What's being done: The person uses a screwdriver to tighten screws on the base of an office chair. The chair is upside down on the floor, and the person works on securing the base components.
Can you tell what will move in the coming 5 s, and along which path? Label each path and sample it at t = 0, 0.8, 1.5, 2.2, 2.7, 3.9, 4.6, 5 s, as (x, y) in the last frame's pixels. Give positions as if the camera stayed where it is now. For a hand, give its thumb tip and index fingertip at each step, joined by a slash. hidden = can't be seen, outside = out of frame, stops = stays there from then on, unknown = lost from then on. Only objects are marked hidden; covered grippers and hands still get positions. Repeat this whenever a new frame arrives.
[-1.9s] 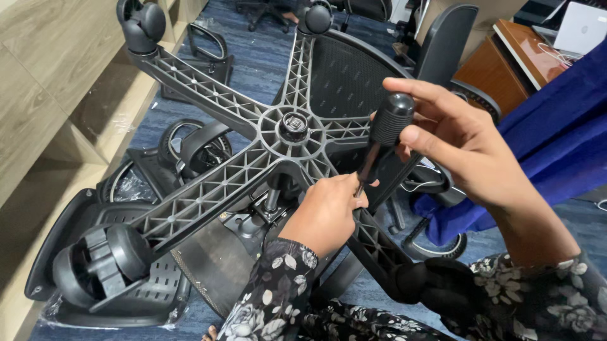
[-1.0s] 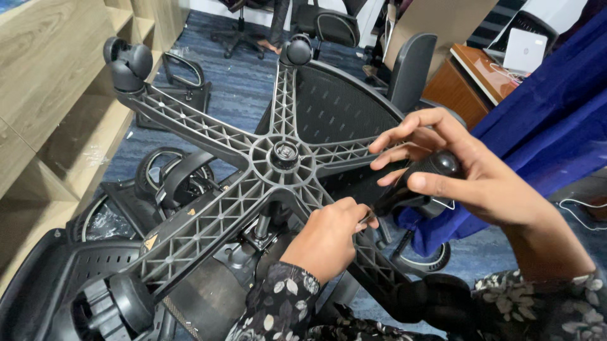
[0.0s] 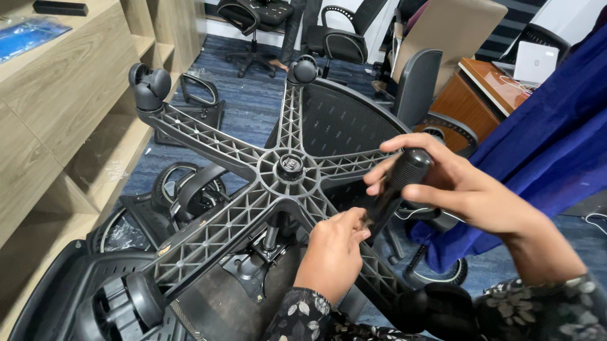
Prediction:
black-handled screwdriver: (394, 189) (372, 179) (391, 179) (387, 174) (390, 181) (391, 173) (376, 178) (386, 173)
left hand: (362, 229)/(366, 213) (359, 226)/(362, 218) (363, 223)/(366, 217) (367, 220)/(364, 211) (365, 221)/(365, 221) (375, 218)/(360, 217) stops
right hand: (405, 193)/(383, 150) (395, 183)/(377, 143) (410, 182)/(390, 148) (393, 179)/(385, 134) (406, 189)/(376, 138) (394, 175)/(381, 133) (379, 189)/(376, 138) (382, 175)/(372, 135)

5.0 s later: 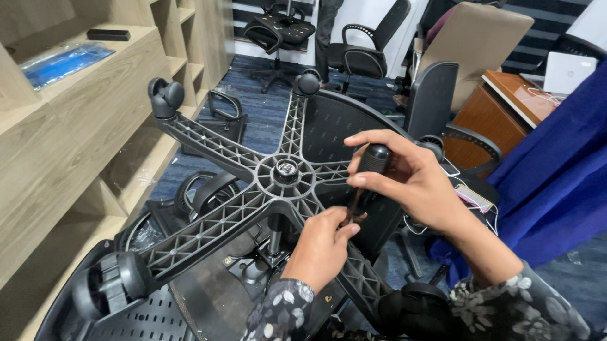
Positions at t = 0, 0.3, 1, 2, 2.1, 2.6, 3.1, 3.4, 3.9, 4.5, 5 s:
black-handled screwdriver: (366, 179) (360, 181) (362, 181) (357, 185) (354, 184) (373, 191) (377, 190) (365, 182) (362, 189) (360, 193) (370, 190)
left hand: (359, 224)/(354, 220) (348, 231)/(348, 226) (346, 229)/(344, 226) (350, 230)/(339, 226) (349, 228)/(340, 224) (354, 230)/(347, 227) (356, 226)/(350, 225) (349, 227)/(348, 227) (350, 227)/(344, 225) (346, 234)/(347, 236) (351, 232)/(341, 227)
right hand: (357, 180)/(348, 143) (372, 178)/(351, 132) (368, 182)/(358, 136) (364, 176)/(370, 141) (360, 182)/(363, 137) (348, 192)/(364, 132) (357, 182)/(373, 157) (369, 179)/(369, 141) (336, 184)/(359, 140) (333, 189)/(338, 160) (345, 187)/(362, 167)

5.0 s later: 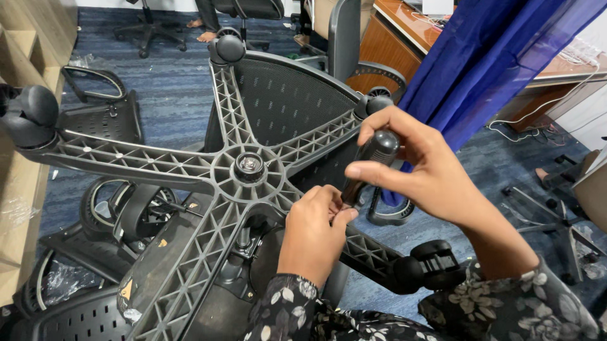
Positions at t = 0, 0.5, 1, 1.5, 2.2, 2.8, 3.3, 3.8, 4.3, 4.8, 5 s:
black-handled screwdriver: (368, 167) (375, 165) (372, 171) (359, 164) (345, 176) (358, 177) (348, 191) (386, 177) (363, 162) (356, 161) (357, 163)
left hand: (353, 214)/(338, 210) (350, 209)/(345, 188) (346, 210)/(350, 208) (340, 211)/(336, 209) (343, 223)/(333, 218) (353, 223)/(342, 215) (337, 230)/(349, 209) (353, 214)/(355, 202) (346, 210)/(341, 195) (345, 210)/(339, 206) (340, 211)/(353, 200)
right hand: (349, 173)/(358, 144) (351, 161)/(369, 148) (376, 179)/(358, 145) (390, 139)/(351, 119) (364, 171)/(336, 143) (360, 189)/(358, 144) (368, 187)/(342, 154) (377, 176)/(363, 115) (377, 161)/(365, 117) (380, 167)/(361, 107) (370, 162)/(353, 111)

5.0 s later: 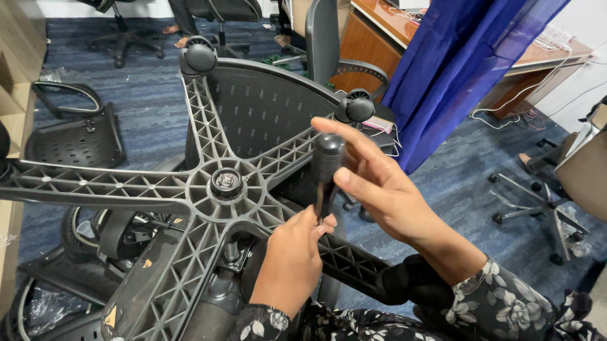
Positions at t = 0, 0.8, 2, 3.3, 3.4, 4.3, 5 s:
black-handled screwdriver: (326, 176) (321, 181) (346, 188) (331, 193) (327, 194) (340, 189) (320, 180)
left hand: (315, 224)/(328, 212) (318, 231)/(327, 216) (321, 226)/(317, 223) (326, 226)/(316, 221) (317, 223)/(310, 218) (315, 231)/(319, 228) (310, 227)/(313, 216)
right hand: (335, 177)/(317, 125) (343, 176)/(313, 140) (335, 209)/(321, 151) (326, 217)/(312, 196) (326, 218)/(310, 199) (325, 223)/(315, 166) (327, 224)/(313, 178)

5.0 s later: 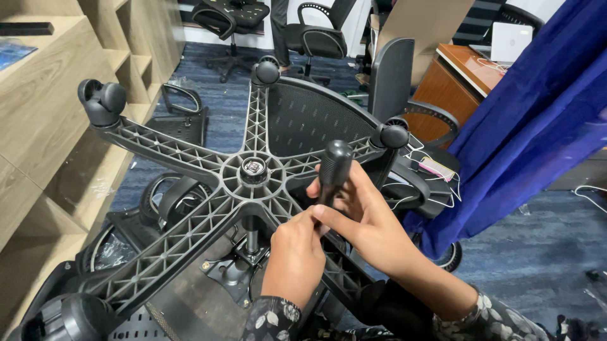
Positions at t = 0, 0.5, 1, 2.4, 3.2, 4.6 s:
black-handled screwdriver: (330, 180) (345, 182) (347, 180) (340, 171) (355, 170) (360, 173)
left hand: (316, 223)/(320, 215) (324, 224)/(323, 213) (320, 221)/(324, 211) (324, 222)/(325, 214) (332, 219)/(328, 215) (337, 219)/(328, 213)
right hand: (321, 215)/(320, 173) (318, 204)/(320, 189) (343, 200)/(337, 172) (361, 174)/(347, 129) (334, 167)/(348, 131) (353, 160)/(364, 143)

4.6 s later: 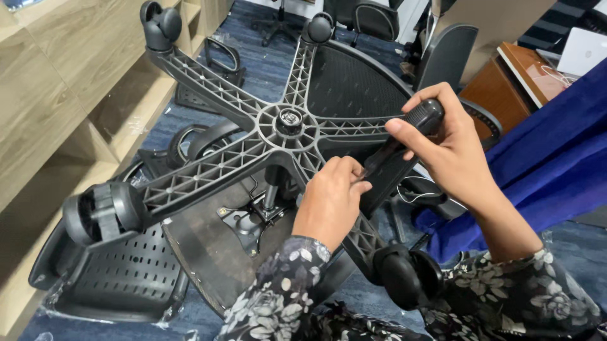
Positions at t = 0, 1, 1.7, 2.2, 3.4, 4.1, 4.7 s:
black-handled screwdriver: (398, 140) (394, 139) (388, 136) (380, 133) (363, 130) (382, 141) (384, 144)
left hand: (365, 184)/(357, 177) (356, 179)/(352, 173) (363, 179)/(351, 174) (359, 184)/(348, 177) (350, 179)/(345, 167) (355, 181)/(353, 164) (354, 182)/(354, 183)
right hand: (393, 126)/(408, 111) (399, 128)/(383, 115) (412, 111)/(401, 92) (399, 104)/(385, 82) (377, 128)/(376, 82) (386, 127)/(386, 104) (402, 146)/(395, 96)

